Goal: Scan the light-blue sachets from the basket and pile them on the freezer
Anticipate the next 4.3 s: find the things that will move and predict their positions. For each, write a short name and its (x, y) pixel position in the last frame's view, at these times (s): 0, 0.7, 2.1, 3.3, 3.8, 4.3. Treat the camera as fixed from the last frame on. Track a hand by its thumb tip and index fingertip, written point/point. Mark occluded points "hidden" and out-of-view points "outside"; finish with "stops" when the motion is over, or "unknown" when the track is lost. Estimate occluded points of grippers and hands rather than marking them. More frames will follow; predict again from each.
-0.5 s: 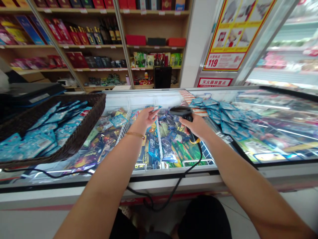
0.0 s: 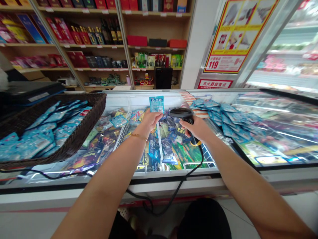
black and yellow barcode scanner: (186, 117) (185, 115) (189, 116) (215, 108) (187, 118) (187, 117)
light-blue sachet: (119, 120) (119, 120) (119, 120) (119, 120) (129, 116) (140, 110)
right hand: (180, 122)/(184, 124) (180, 122)/(184, 126) (182, 120)/(187, 121) (205, 110)/(210, 113) (180, 120)/(184, 123) (180, 121)/(184, 123)

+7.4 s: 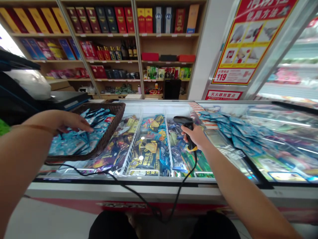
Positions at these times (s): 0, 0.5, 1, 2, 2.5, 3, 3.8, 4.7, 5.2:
black and yellow barcode scanner: (187, 125) (187, 126) (186, 125) (190, 124) (189, 124) (189, 124) (191, 122) stops
bunch of light-blue sachets: (75, 139) (77, 140) (81, 141) (145, 121) (140, 123) (134, 123) (133, 128) stops
light-blue sachet: hidden hidden hidden hidden hidden hidden (156, 122) (174, 115) hidden
right hand: (179, 127)/(184, 129) (180, 127)/(184, 131) (179, 128)/(184, 131) (183, 125)/(187, 128) (182, 126)/(186, 128) (181, 126)/(186, 129) (184, 124)/(188, 127) (186, 123)/(191, 125) (185, 125)/(190, 127)

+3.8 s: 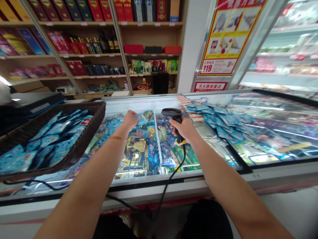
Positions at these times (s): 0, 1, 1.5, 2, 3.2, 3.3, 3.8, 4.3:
black and yellow barcode scanner: (175, 117) (178, 115) (177, 117) (174, 119) (175, 119) (182, 117) (258, 115) (251, 115)
light-blue sachet: (141, 120) (159, 110) hidden hidden (156, 108) (162, 109) (214, 105) hidden
left hand: (140, 119)/(137, 114) (163, 115)/(158, 112) unknown
right hand: (169, 120)/(173, 122) (170, 118)/(176, 120) (170, 121)/(174, 122) (167, 123)/(172, 125) (169, 123)/(173, 125) (175, 119)/(179, 122) (245, 116)/(250, 119) (239, 116)/(244, 119)

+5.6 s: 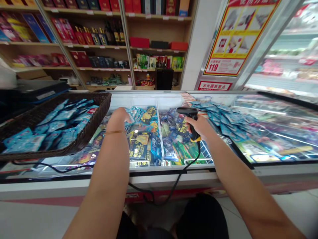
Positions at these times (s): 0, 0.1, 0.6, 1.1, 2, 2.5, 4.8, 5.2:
black and yellow barcode scanner: (191, 116) (191, 117) (191, 116) (190, 116) (186, 117) (186, 116) (232, 108) (191, 112)
light-blue sachet: hidden (133, 116) (156, 114) (159, 112) (161, 109) hidden hidden hidden
right hand: (184, 119)/(187, 119) (184, 118)/(187, 119) (183, 118)/(188, 119) (182, 118)/(187, 120) (179, 121)/(182, 122) (179, 122)/(182, 123) (222, 108)/(226, 111) (184, 113)/(188, 115)

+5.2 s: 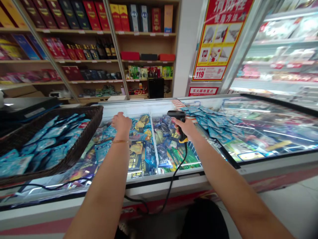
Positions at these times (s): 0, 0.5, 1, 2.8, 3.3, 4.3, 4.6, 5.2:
black and yellow barcode scanner: (179, 119) (180, 124) (180, 123) (176, 124) (176, 124) (232, 112) (215, 113) (177, 120)
light-blue sachet: hidden hidden (130, 124) (153, 115) (152, 115) hidden hidden hidden
left hand: (128, 119)/(124, 115) (122, 126)/(114, 123) (132, 127)/(127, 120) (151, 118)/(151, 117) (150, 118)/(151, 117) unknown
right hand: (173, 120)/(177, 122) (174, 126)/(177, 127) (174, 126)/(178, 127) (170, 130)/(175, 131) (171, 131)/(175, 132) (221, 112)/(227, 115) (206, 114)/(210, 116) (172, 121)/(175, 123)

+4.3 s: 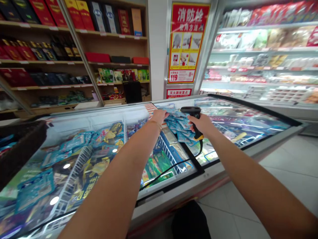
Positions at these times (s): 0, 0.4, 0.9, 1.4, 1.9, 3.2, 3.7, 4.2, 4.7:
black and yellow barcode scanner: (194, 116) (178, 118) (141, 131) (145, 133) (143, 134) (137, 137) (137, 137) (182, 116) (187, 117)
light-blue sachet: hidden hidden hidden hidden (105, 128) (113, 128) (114, 129) (152, 114) hidden
right hand: (185, 117)/(190, 119) (170, 120)/(175, 122) (136, 132)/(139, 134) (138, 136)/(141, 137) (137, 137)/(141, 138) (131, 144)/(137, 146) (132, 143)/(137, 145) (175, 118)/(178, 120) (180, 119)/(183, 121)

